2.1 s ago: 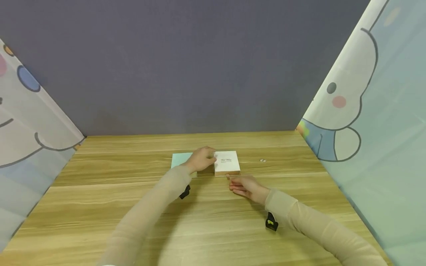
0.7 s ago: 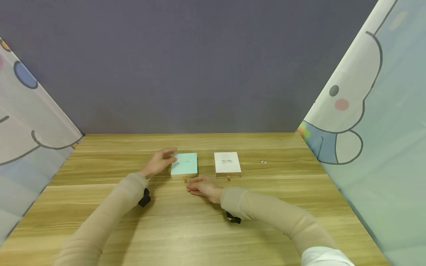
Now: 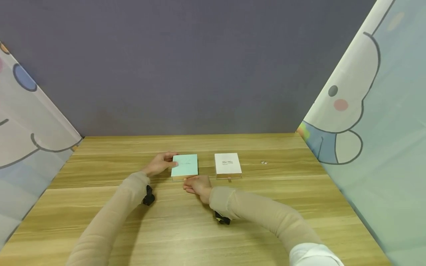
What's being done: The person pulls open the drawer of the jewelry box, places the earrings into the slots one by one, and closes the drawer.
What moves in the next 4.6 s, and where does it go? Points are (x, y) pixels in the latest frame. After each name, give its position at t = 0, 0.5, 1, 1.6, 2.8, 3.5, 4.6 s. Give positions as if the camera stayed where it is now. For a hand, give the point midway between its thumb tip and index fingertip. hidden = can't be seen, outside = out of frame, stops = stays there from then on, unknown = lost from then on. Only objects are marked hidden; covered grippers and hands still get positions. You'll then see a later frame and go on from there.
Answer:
right hand: (181, 184) (181, 184) (181, 186) (182, 191) (180, 198) (181, 201) (219, 171)

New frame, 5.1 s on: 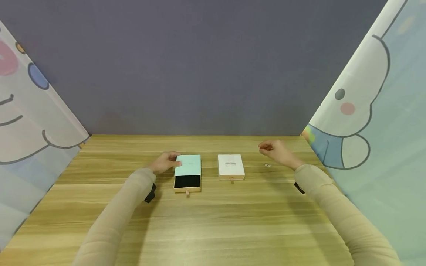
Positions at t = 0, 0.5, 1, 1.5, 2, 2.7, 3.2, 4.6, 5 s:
small white stud earring: (269, 166) (269, 166) (269, 166) (269, 166) (269, 165) (269, 165) (269, 164) (262, 155) (251, 156)
right hand: (260, 151) (274, 159) (273, 167) (271, 168) (272, 167) (270, 166) (271, 166) (264, 156) (253, 158)

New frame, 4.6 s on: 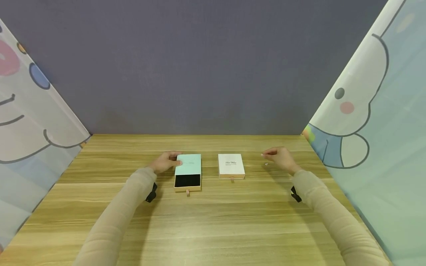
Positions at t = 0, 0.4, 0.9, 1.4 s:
small white stud earring: (262, 154) (251, 155) (241, 157) (226, 160)
right hand: (264, 156) (253, 158) (241, 159) (226, 163)

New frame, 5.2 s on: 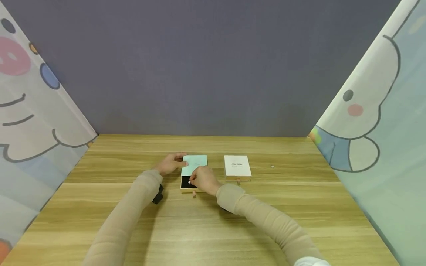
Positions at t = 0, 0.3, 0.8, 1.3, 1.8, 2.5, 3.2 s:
right hand: (187, 185) (187, 185) (187, 185) (187, 185) (188, 184) (201, 171) (239, 151)

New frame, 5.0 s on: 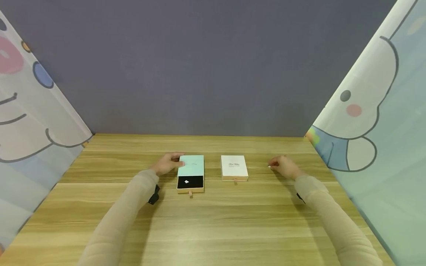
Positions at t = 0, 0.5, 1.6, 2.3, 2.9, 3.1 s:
small white stud earring: (270, 166) (269, 166) (268, 158) (257, 151) (241, 153) (237, 154)
right hand: (272, 168) (271, 169) (271, 161) (260, 152) (242, 154) (238, 157)

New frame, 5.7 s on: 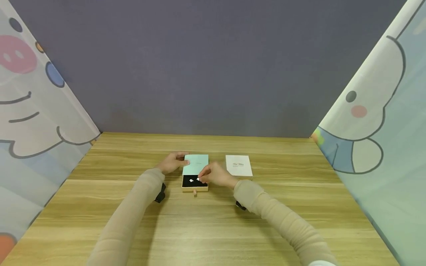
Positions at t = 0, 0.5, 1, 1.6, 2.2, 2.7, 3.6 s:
right hand: (197, 182) (198, 184) (198, 184) (200, 184) (196, 181) (198, 188) (190, 197)

